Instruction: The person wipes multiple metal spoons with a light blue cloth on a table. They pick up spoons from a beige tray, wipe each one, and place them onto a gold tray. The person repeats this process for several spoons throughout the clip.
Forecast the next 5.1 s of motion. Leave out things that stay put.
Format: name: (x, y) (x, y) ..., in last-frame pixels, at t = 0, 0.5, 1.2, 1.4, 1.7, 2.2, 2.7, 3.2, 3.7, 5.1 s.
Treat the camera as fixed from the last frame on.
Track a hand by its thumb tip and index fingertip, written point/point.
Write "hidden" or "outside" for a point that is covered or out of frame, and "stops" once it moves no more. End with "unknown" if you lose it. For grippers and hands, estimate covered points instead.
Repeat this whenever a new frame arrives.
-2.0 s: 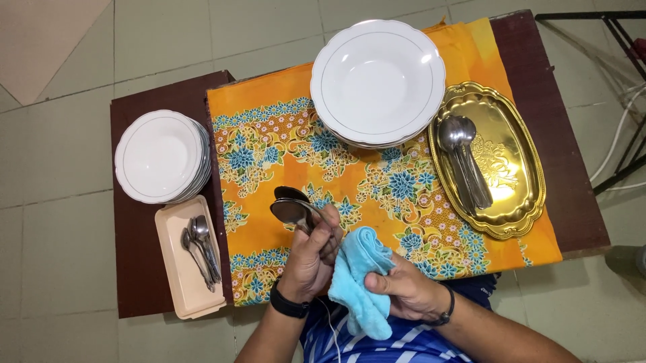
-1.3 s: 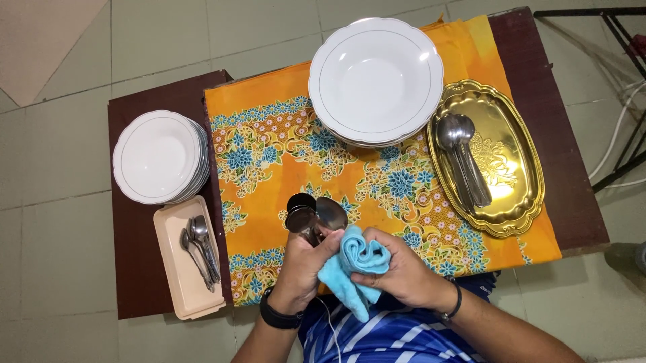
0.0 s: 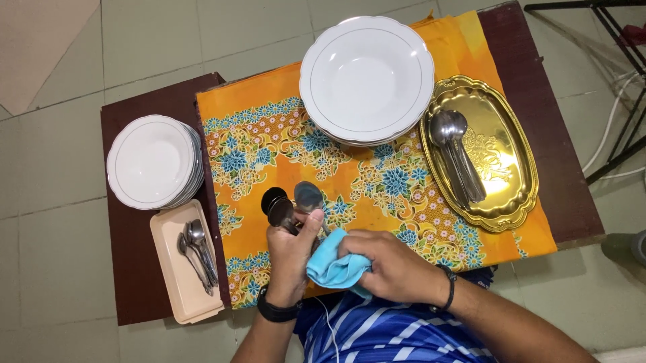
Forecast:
light blue cloth: (336, 264) (336, 263) (357, 264) (382, 224) (363, 214) (386, 195) (375, 209) (376, 193) (358, 232) (358, 232)
bunch of metal spoons: (287, 221) (282, 220) (265, 218) (267, 219) (331, 226) (339, 242) (347, 244) (313, 243) (311, 241) (347, 219)
metal spoon: (321, 220) (317, 219) (293, 212) (292, 218) (349, 254) (353, 243) (363, 219) (330, 219) (330, 221) hidden
left hand: (318, 213)/(318, 212) (313, 211)/(310, 223) (283, 202)/(280, 210) (282, 196)/(294, 209) (357, 235)/(357, 246) (350, 236)/(357, 251) (356, 251)/(353, 255) (329, 244)/(329, 228) (329, 240)/(330, 246) (354, 227)/(366, 217)
right hand: (343, 270)/(344, 266) (355, 268)/(337, 266) (357, 273)/(357, 268) (387, 224)/(382, 215) (366, 232)/(362, 225) (385, 206)/(398, 201) (376, 221)/(375, 213) (392, 188)/(380, 175) (377, 210)/(372, 221) (418, 181)/(426, 186)

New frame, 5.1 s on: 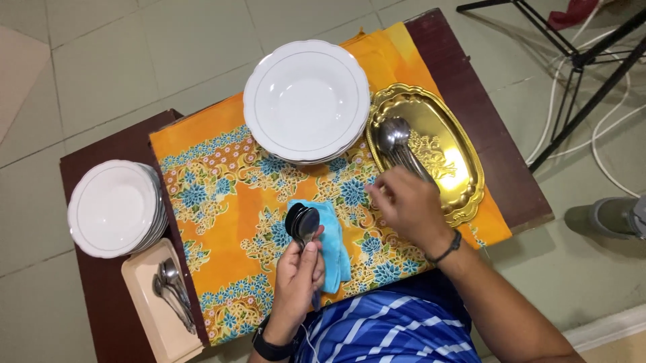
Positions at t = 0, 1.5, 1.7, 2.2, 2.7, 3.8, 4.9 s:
light blue cloth: (328, 247) (331, 219) (331, 219) (328, 216) (331, 220) (325, 225) (323, 241)
bunch of metal spoons: (306, 238) (291, 252) (286, 253) (282, 249) (284, 243) (268, 239) (299, 242)
left hand: (312, 245)/(325, 232) (323, 267)/(309, 257) (299, 249)/(297, 263) (290, 247)/(292, 257) (300, 245)/(297, 255) (266, 244)/(279, 241) (313, 247)/(316, 259)
right hand: (367, 190)/(376, 194) (335, 230)/(327, 206) (343, 265)/(328, 214) (329, 251)/(329, 241) (336, 231)/(347, 224) (336, 219)/(335, 205) (313, 261)/(323, 249)

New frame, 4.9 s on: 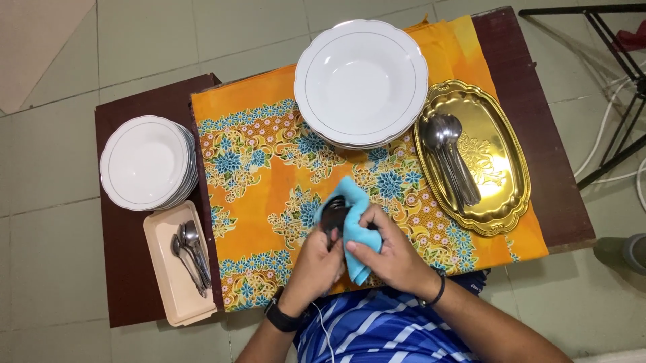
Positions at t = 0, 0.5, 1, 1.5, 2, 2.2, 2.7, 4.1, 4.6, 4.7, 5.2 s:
light blue cloth: (355, 227) (371, 213) (366, 215) (399, 192) (386, 205) (369, 210) (367, 221) (377, 224) (372, 227) (382, 209) (377, 221)
bunch of metal spoons: (331, 224) (321, 233) (321, 234) (306, 235) (322, 243) (324, 241) (325, 244) (320, 245) (323, 245) (329, 244) (330, 243)
metal spoon: hidden (350, 237) (347, 238) (340, 216) (350, 226) (347, 225) (348, 224) (345, 234) (347, 230) (355, 229) (351, 234)
left hand: (346, 231)/(346, 244) (341, 236)/(344, 254) (338, 237)/(343, 259) (328, 237)/(330, 247) (338, 247)/(336, 239) (336, 248)/(343, 248) (338, 252)/(344, 258) (333, 252)/(340, 250) (335, 252)/(341, 247) (340, 252)/(345, 252) (343, 250)/(347, 248)
right hand: (350, 244)/(361, 234) (362, 218)/(377, 221) (358, 226)/(373, 226) (398, 199)/(426, 171) (380, 221)/(391, 179) (363, 239)/(368, 203) (353, 249)/(358, 214) (367, 244)/(369, 214) (367, 248)/(362, 218) (379, 223)/(376, 195) (373, 239)/(367, 209)

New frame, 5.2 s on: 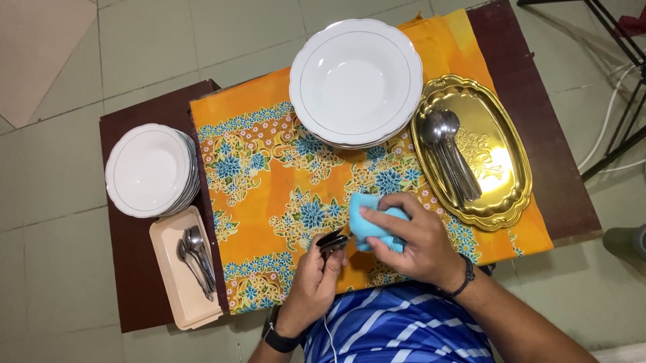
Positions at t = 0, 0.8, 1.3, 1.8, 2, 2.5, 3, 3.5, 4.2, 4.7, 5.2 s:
light blue cloth: (374, 222) (359, 232) (381, 210) (356, 232) (354, 231) (341, 240) (343, 240) (338, 257) (351, 245) stops
bunch of metal spoons: (329, 245) (327, 247) (324, 250) (324, 250) (288, 246) (265, 240) (298, 228) (248, 243) (309, 221) (295, 219) (278, 222)
metal spoon: (349, 236) (351, 228) (363, 222) (359, 212) (362, 211) (338, 234) (333, 234) (292, 232) (332, 220) (331, 225) (313, 224)
left hand: (342, 252)/(346, 250) (339, 258)/(343, 233) (338, 253)/(342, 255) (343, 256)/(344, 244) (304, 250)/(307, 244) (278, 241)/(296, 253) (340, 243)/(326, 235) (292, 232)/(288, 233) (332, 226)/(335, 220) (325, 218)/(302, 196) (306, 218)/(300, 205)
right hand: (371, 240)/(364, 210) (364, 248)/(358, 201) (387, 205)/(382, 206) (348, 239)/(355, 225) (347, 241)/(354, 228) (331, 252)/(328, 233) (337, 248)/(333, 234) (333, 267)/(338, 265) (350, 246)/(341, 204) (351, 252)/(337, 210) (351, 250)/(330, 216)

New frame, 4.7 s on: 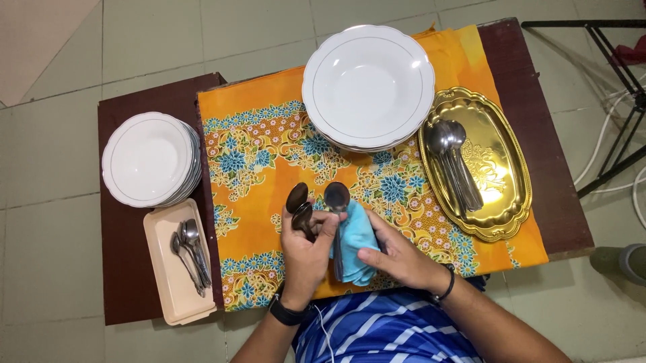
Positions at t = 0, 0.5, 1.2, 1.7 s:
light blue cloth: (356, 244) (356, 249) (352, 264) (360, 275)
bunch of metal spoons: (302, 215) (284, 217) (279, 217) (296, 215)
metal spoon: (337, 224) (320, 221) (316, 222) (317, 214)
left hand: (332, 216)/(310, 193) (314, 215)/(307, 201) (306, 213)/(280, 196) (316, 217)/(319, 216)
right hand: (359, 251)/(343, 209) (359, 249)/(336, 214) (339, 261)/(341, 254) (349, 268)/(340, 259)

